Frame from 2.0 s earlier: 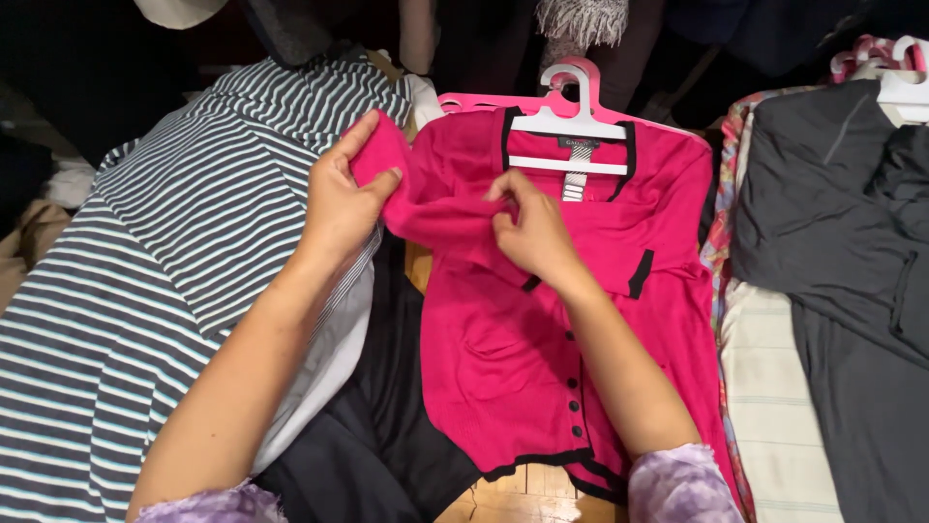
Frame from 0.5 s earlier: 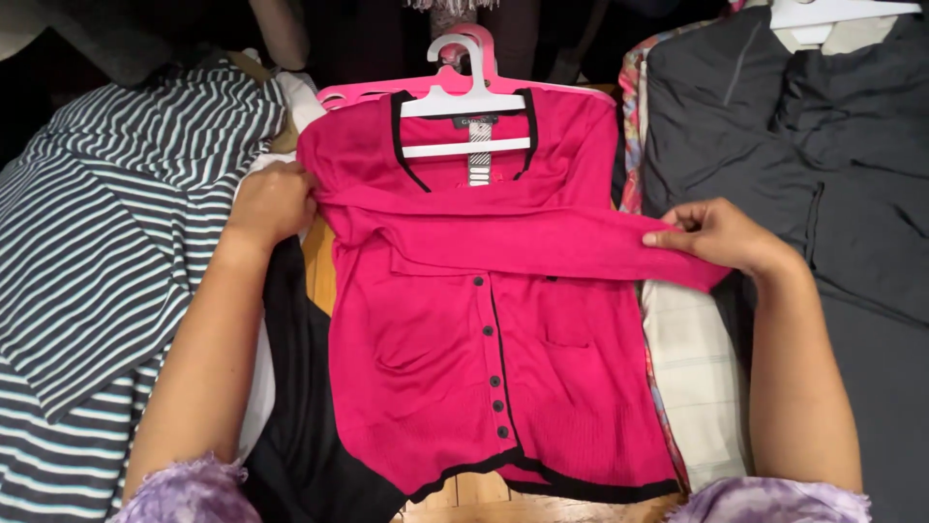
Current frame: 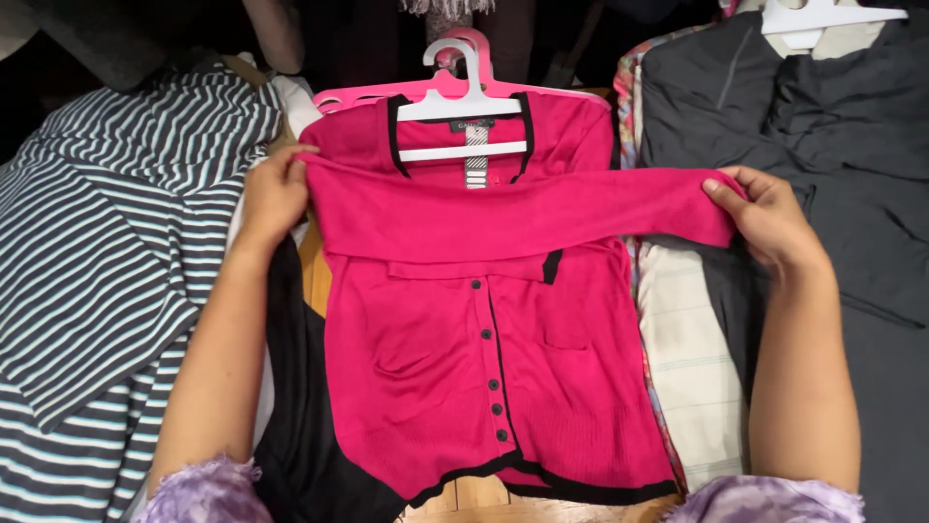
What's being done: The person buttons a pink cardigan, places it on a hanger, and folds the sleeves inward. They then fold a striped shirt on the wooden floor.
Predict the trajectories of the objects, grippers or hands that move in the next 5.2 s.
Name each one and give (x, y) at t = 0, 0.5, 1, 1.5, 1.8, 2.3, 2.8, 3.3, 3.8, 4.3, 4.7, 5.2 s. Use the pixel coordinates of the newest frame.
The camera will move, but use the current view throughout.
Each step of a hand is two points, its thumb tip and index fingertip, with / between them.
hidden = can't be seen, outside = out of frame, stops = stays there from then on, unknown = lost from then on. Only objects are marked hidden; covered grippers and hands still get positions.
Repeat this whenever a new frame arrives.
pink cardigan with black trim: (479, 291) (476, 291) (482, 303) (483, 294) (478, 294) (481, 264) (468, 227) (462, 227) (453, 247) (672, 234) (877, 197) (859, 156)
white plastic hanger: (463, 105) (463, 105) (463, 105) (463, 105) (463, 105) (469, 110) (462, 123) (453, 118) (433, 118) (673, 90) (885, 51) (900, 10)
left hand: (298, 165)/(316, 150) (355, 171)/(345, 152) (423, 222)/(411, 197) (391, 200)/(381, 173) (394, 146)/(366, 108) (397, 141)/(378, 118) (393, 157)/(373, 139) (390, 158)/(367, 143) (364, 161)/(340, 144) (552, 133)/(530, 112) (761, 87)/(727, 72) (818, 61)/(803, 41)
right hand: (706, 185)/(702, 182) (705, 181)/(714, 192) (435, 258)/(424, 235) (593, 352)/(614, 334) (514, 505)/(481, 438) (542, 373)/(510, 334) (483, 199)/(488, 156) (496, 294)/(507, 208) (558, 279)/(544, 240) (787, 293)/(798, 251) outside (911, 262)/outside

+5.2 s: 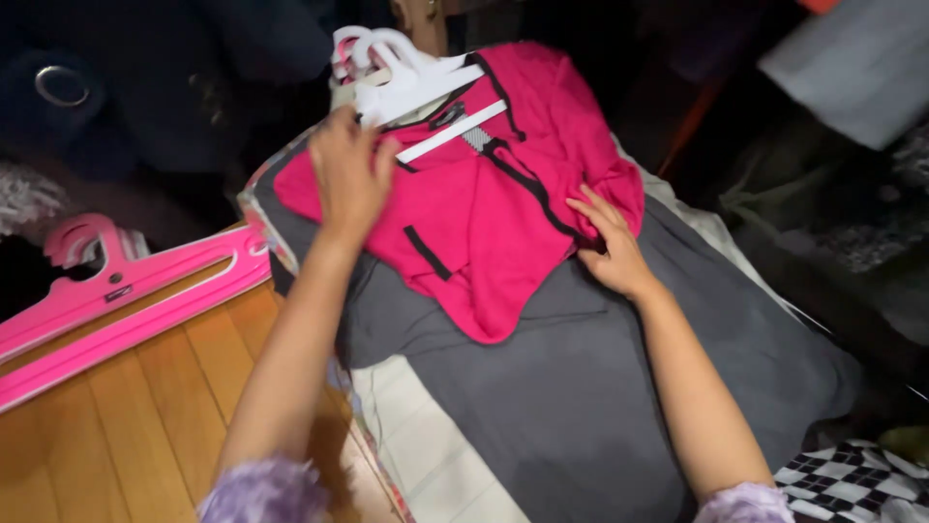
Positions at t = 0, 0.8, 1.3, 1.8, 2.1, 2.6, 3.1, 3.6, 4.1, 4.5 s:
pink cardigan with black trim: (486, 196) (505, 215) (523, 243) (534, 261) (545, 276) (545, 280) (546, 284) (554, 284) (560, 275) (557, 275)
white plastic hanger: (418, 87) (418, 113) (418, 113) (418, 113) (418, 113) (418, 113) (418, 113) (421, 118) (417, 98) (420, 108)
left hand: (396, 141)/(378, 127) (553, 340)/(559, 323) (562, 399)/(583, 383) (563, 495)/(574, 483) outside (447, 374)/(469, 346) (438, 406)/(434, 385) (360, 181)/(340, 173) (346, 165)/(328, 159) (336, 170)/(319, 159)
right hand: (581, 253)/(566, 199) (654, 206)/(647, 194) (759, 295)/(734, 286) (733, 308)/(753, 302) (803, 329)/(810, 317) (604, 238)/(602, 212) (649, 205)/(640, 196) (423, 174)/(420, 154) (422, 140)/(436, 115) (434, 151)/(450, 128)

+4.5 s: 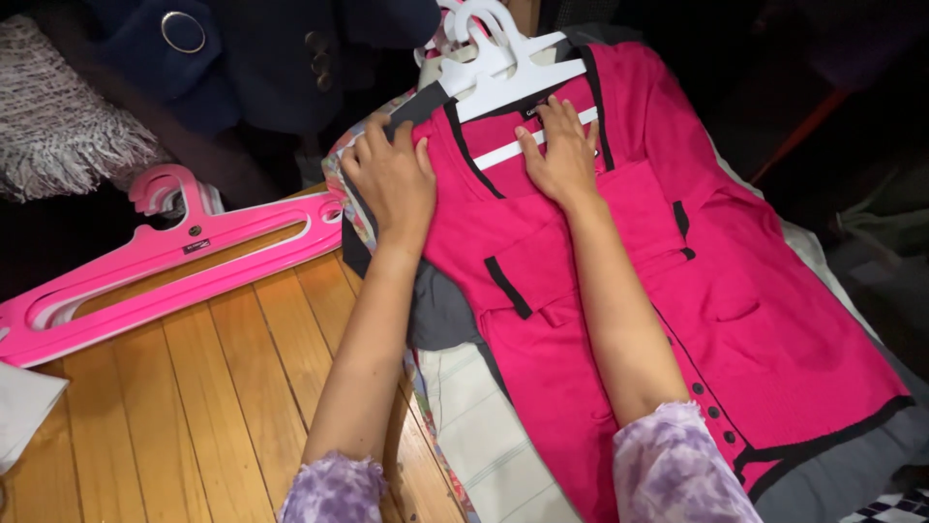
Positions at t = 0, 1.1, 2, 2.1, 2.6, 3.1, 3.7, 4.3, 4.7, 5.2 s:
pink cardigan with black trim: (639, 273) (596, 258) (613, 271) (613, 267) (618, 275) (617, 263) (608, 267) (597, 286) stops
left hand: (424, 139)/(408, 126) (577, 229)/(555, 183) (572, 285)/(556, 219) (522, 268)/(541, 213) (512, 304)/(512, 266) (564, 192)/(557, 185) (560, 221)/(558, 200) (540, 251)/(534, 205) (490, 352)/(493, 302) (120, 474)/(87, 411)
right hand: (521, 130)/(537, 108) (553, 119)/(546, 91) (681, 172)/(692, 166) (699, 166)/(711, 157) (668, 210)/(673, 204) (637, 158)/(650, 143) (610, 160)/(617, 149) (555, 191)/(567, 163) (560, 267)/(580, 231) (351, 403)/(372, 349)

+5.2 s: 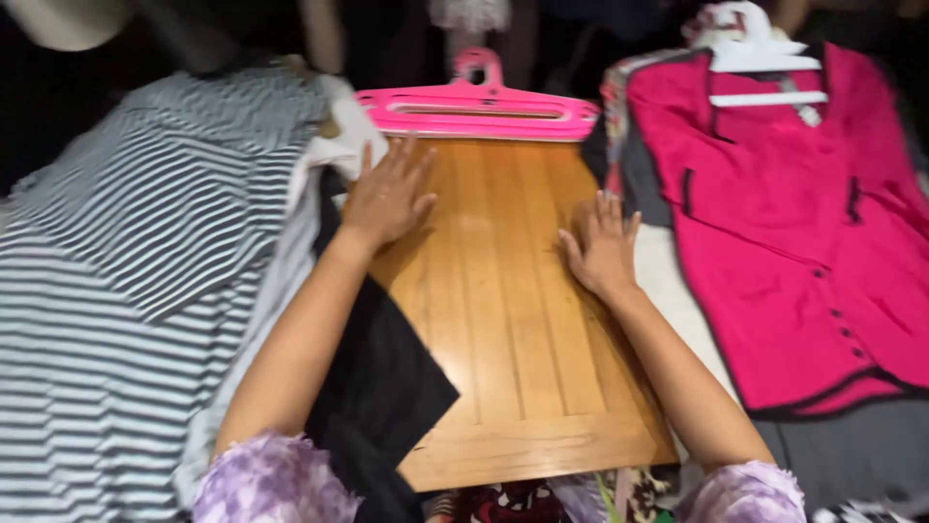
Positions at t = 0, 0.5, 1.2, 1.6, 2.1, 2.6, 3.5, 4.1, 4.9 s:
dark and white striped shirt: (152, 276) (152, 276) (124, 293) (117, 292) (123, 283) (126, 288) (104, 269) (108, 294) (224, 273)
left hand: (434, 198)/(435, 152) (196, 202)/(159, 169) (164, 130)/(143, 110) (143, 122)/(92, 84) (90, 103)/(91, 107) (125, 150)/(50, 132) (182, 171)/(196, 184) (113, 131)/(96, 111) (317, 145)/(312, 135)
right hand: (562, 233)/(586, 206) (278, 239)/(276, 199) (200, 106)/(195, 103) (221, 170)/(200, 144) (290, 221)/(294, 210) (270, 155)/(304, 117) (310, 189)/(319, 191) (281, 130)/(291, 119) (507, 133)/(482, 114)

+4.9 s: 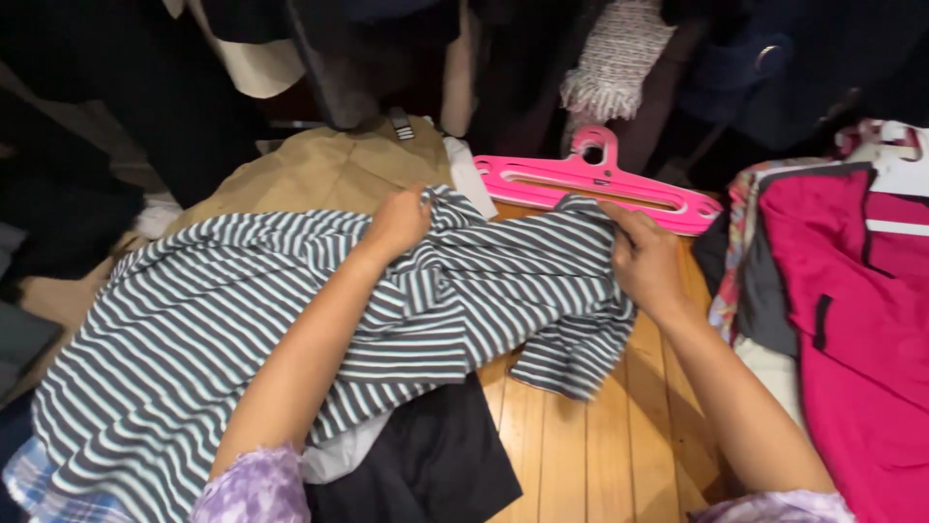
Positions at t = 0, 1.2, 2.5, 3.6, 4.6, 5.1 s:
dark and white striped shirt: (327, 312) (460, 328) (540, 292) (575, 267) (565, 304) (580, 298)
left hand: (429, 203)/(426, 193) (526, 293)/(522, 283) (456, 225)/(468, 220) (472, 284)/(505, 258) (577, 388)/(568, 368) (589, 294)/(592, 298)
right hand: (620, 230)/(597, 208) (632, 364)/(599, 308) (681, 326)/(664, 319) (712, 294)/(693, 287) (615, 391)/(613, 377) (620, 332)/(618, 323)

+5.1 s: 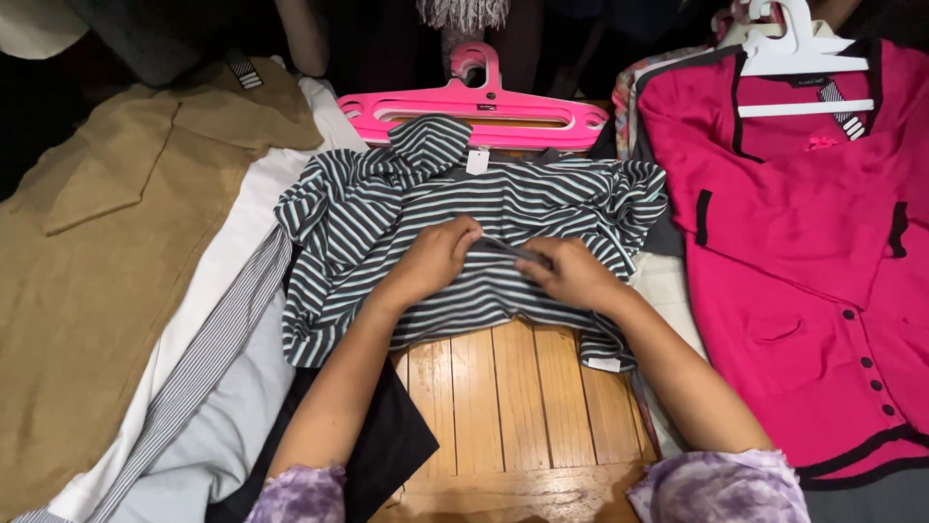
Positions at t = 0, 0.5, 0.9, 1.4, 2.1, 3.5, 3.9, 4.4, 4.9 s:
dark and white striped shirt: (472, 240) (474, 232) (474, 224) (471, 234) (475, 204) (480, 253) (478, 256) (480, 267) (478, 264)
left hand: (477, 234)/(483, 237) (423, 218)/(432, 217) (371, 219)/(389, 194) (478, 269)/(488, 238) (218, 207)/(235, 179) (426, 242)/(458, 194) (401, 240)/(412, 213) (358, 258)/(340, 256) (418, 247)/(429, 215)
right hand: (517, 267)/(515, 257) (560, 223)/(547, 222) (594, 202)/(590, 200) (525, 271)/(517, 263) (775, 164)/(776, 137) (514, 281)/(507, 212) (523, 277)/(521, 244) (565, 288)/(562, 277) (563, 249)/(543, 222)

